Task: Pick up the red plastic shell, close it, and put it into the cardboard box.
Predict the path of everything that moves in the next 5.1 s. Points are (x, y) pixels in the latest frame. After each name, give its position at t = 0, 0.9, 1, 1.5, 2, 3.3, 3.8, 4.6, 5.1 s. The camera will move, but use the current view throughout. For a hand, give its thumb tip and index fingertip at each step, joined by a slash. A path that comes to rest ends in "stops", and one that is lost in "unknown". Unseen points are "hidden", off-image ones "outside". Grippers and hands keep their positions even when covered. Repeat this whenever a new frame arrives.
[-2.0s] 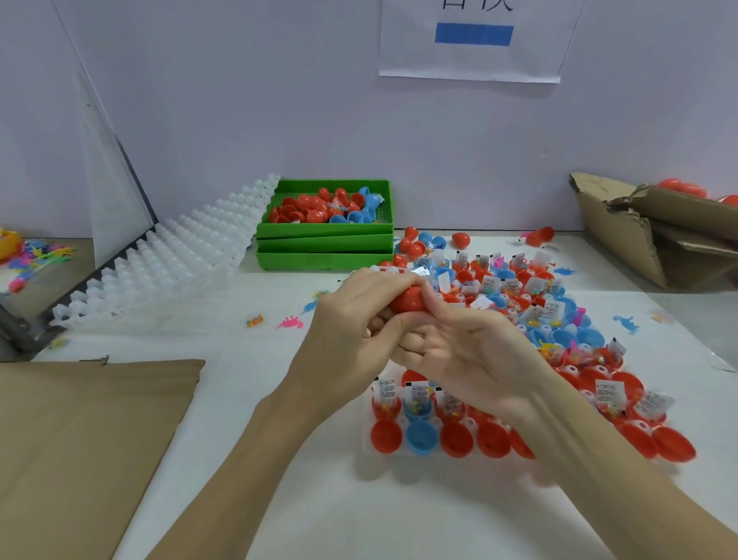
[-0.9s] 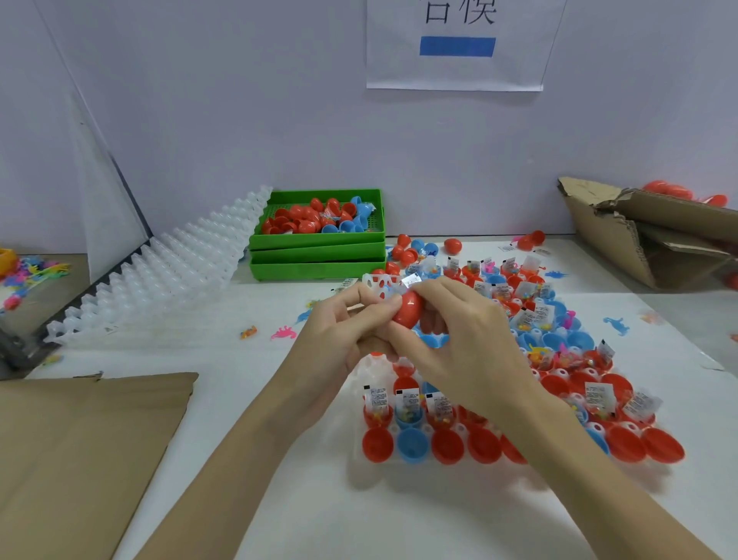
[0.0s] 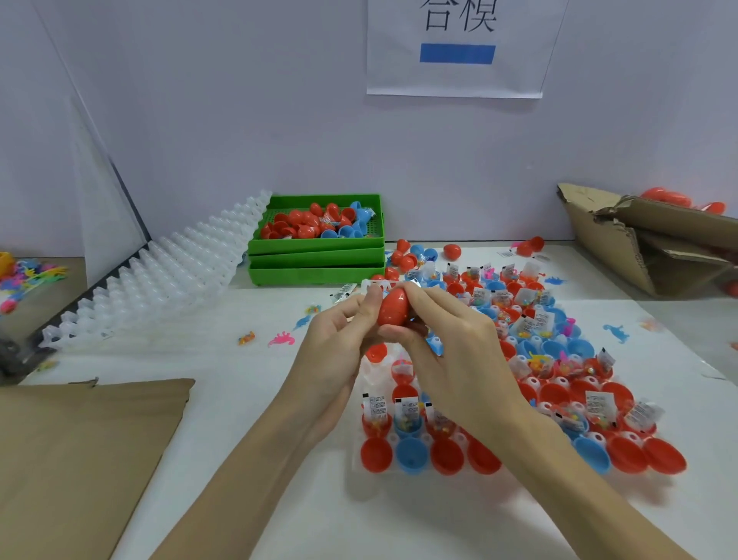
left hand: (376, 286)/(407, 303) (387, 298)/(403, 295) (392, 308)/(397, 289) (393, 320)/(386, 281) (398, 316)/(384, 278) (396, 335)/(392, 293) (407, 335)/(413, 290) (399, 311)/(414, 297) (402, 304)/(412, 283)
right hand: (388, 328)/(395, 288) (386, 326)/(397, 273) (387, 325)/(393, 270) (404, 308)/(398, 285) (407, 307)/(409, 272) (382, 323)/(390, 309) (398, 316)/(383, 306) (400, 305)/(364, 304) (400, 296)/(361, 306)

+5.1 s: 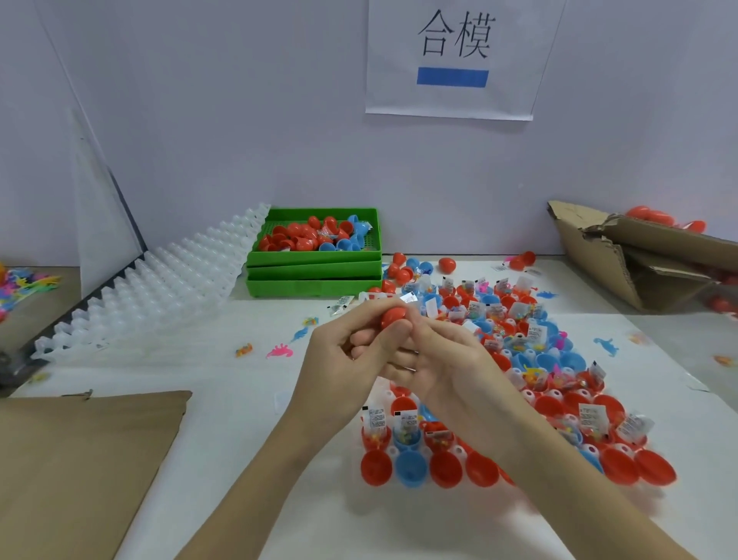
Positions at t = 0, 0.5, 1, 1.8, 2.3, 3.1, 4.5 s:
red plastic egg shell: (394, 319) (395, 324) (394, 327) (580, 175) hidden hidden hidden
red plastic egg shell: (401, 398) (401, 398) (401, 398) (401, 398) (401, 398) (404, 394) (399, 328)
left hand: (404, 318)/(413, 298) (410, 324)/(412, 308) (408, 336)/(407, 302) (391, 318)/(397, 314) (369, 346)/(376, 342) (400, 370)/(405, 371) (386, 325)/(390, 317)
right hand: (402, 311)/(363, 320) (398, 306)/(358, 321) (399, 310)/(363, 328) (579, 166)/(549, 182) (503, 280)/(483, 277) (459, 302)/(441, 303) (393, 337)/(396, 323)

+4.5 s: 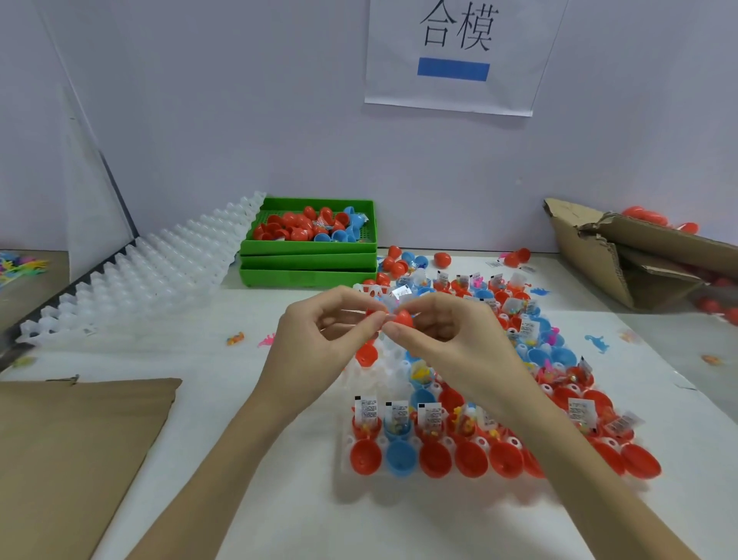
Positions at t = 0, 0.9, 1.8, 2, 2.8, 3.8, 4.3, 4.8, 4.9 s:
red plastic egg shell: (392, 318) (381, 302) (384, 302) (382, 304) (382, 295) (377, 299) (386, 303) stops
left hand: (379, 316)/(383, 308) (377, 303)/(384, 283) (370, 298)/(376, 288) (374, 305)/(380, 294) (379, 306)/(381, 275) (391, 308)/(394, 272) (401, 311)/(405, 287) (403, 308)/(403, 282) (407, 313)/(407, 282)
right hand: (386, 327)/(389, 314) (397, 311)/(390, 294) (399, 306)/(391, 293) (400, 307)/(391, 292) (398, 306)/(395, 289) (393, 303)/(358, 304) (400, 304)/(365, 306) (400, 303)/(357, 307) (404, 297)/(361, 305)

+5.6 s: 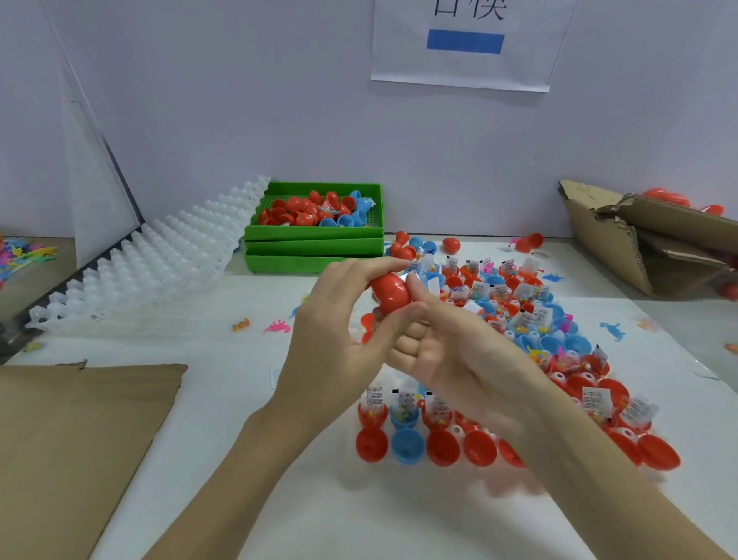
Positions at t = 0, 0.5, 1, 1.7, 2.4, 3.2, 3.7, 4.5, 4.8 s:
red plastic egg shell: (391, 292) (391, 289) (391, 280) (396, 289) (388, 291) (394, 286) (394, 276) (407, 297) (408, 297)
left hand: (420, 300)/(404, 260) (393, 292)/(393, 262) (396, 300)/(389, 254) (391, 307)/(388, 250) (411, 307)/(393, 262) (412, 299)/(406, 266) (402, 283)/(408, 245) (389, 283)/(400, 288) (389, 288)/(404, 289)
right hand: (401, 277)/(368, 293) (412, 287)/(395, 281) (413, 283)/(400, 262) (414, 286)/(402, 277) (404, 294)/(395, 283) (416, 283)/(367, 294) (407, 282)/(377, 284) (397, 306)/(402, 261) (390, 316)/(400, 262)

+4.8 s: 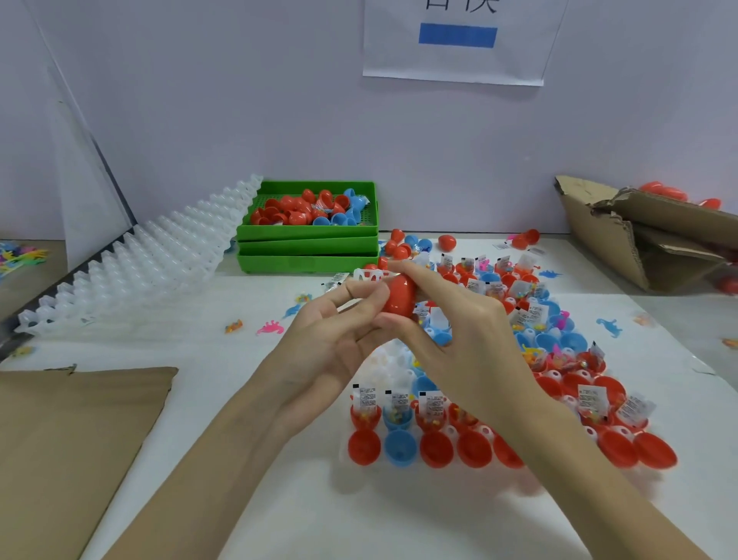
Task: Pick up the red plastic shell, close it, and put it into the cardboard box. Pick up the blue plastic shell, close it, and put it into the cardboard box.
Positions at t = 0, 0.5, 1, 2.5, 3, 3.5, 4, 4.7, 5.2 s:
blue plastic egg shell: (419, 331) (419, 331) (419, 331) (419, 331) (419, 331) (411, 324) (400, 317) (404, 287) (399, 300)
left hand: (380, 287)/(396, 288) (383, 280)/(420, 302) (393, 285)/(426, 307) (387, 323)/(402, 330) (392, 315)/(421, 339) (398, 325)/(406, 340) (407, 335)/(401, 335) (393, 294)/(388, 266) (394, 298)/(399, 282)
right hand: (381, 316)/(391, 260) (376, 318)/(393, 269) (388, 312)/(393, 271) (478, 257)/(517, 301) (503, 244)/(532, 300) (481, 255)/(513, 308) (454, 273)/(485, 309) (422, 306)/(413, 273) (398, 315)/(412, 281)

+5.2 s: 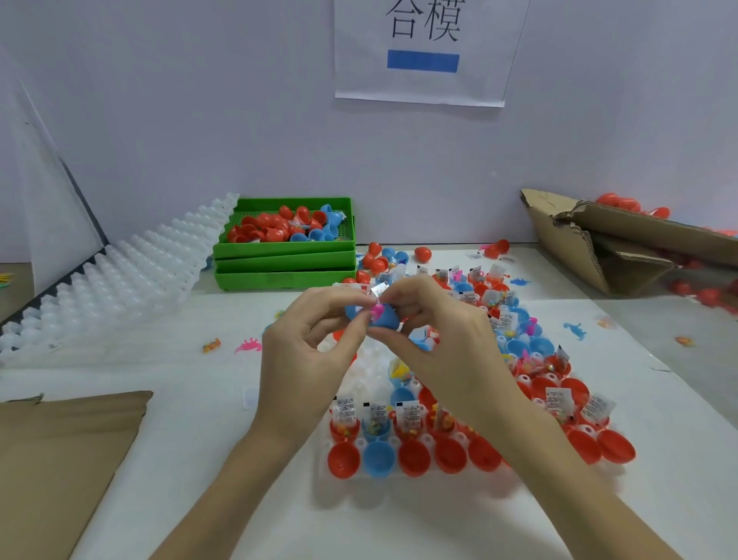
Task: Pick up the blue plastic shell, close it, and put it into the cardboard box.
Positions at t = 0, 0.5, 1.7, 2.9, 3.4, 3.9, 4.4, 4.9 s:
left hand: (368, 312)/(372, 297) (365, 315)/(360, 284) (370, 326)/(361, 289) (386, 325)/(389, 294) (386, 322)/(383, 290) (384, 316)/(382, 296) (372, 307)/(376, 307) (361, 310)/(376, 312)
right hand: (372, 328)/(385, 296) (381, 317)/(371, 287) (389, 312)/(375, 290) (384, 307)/(351, 302) (376, 315)/(336, 308) (381, 313)/(339, 308) (355, 343)/(379, 300) (355, 338)/(367, 292)

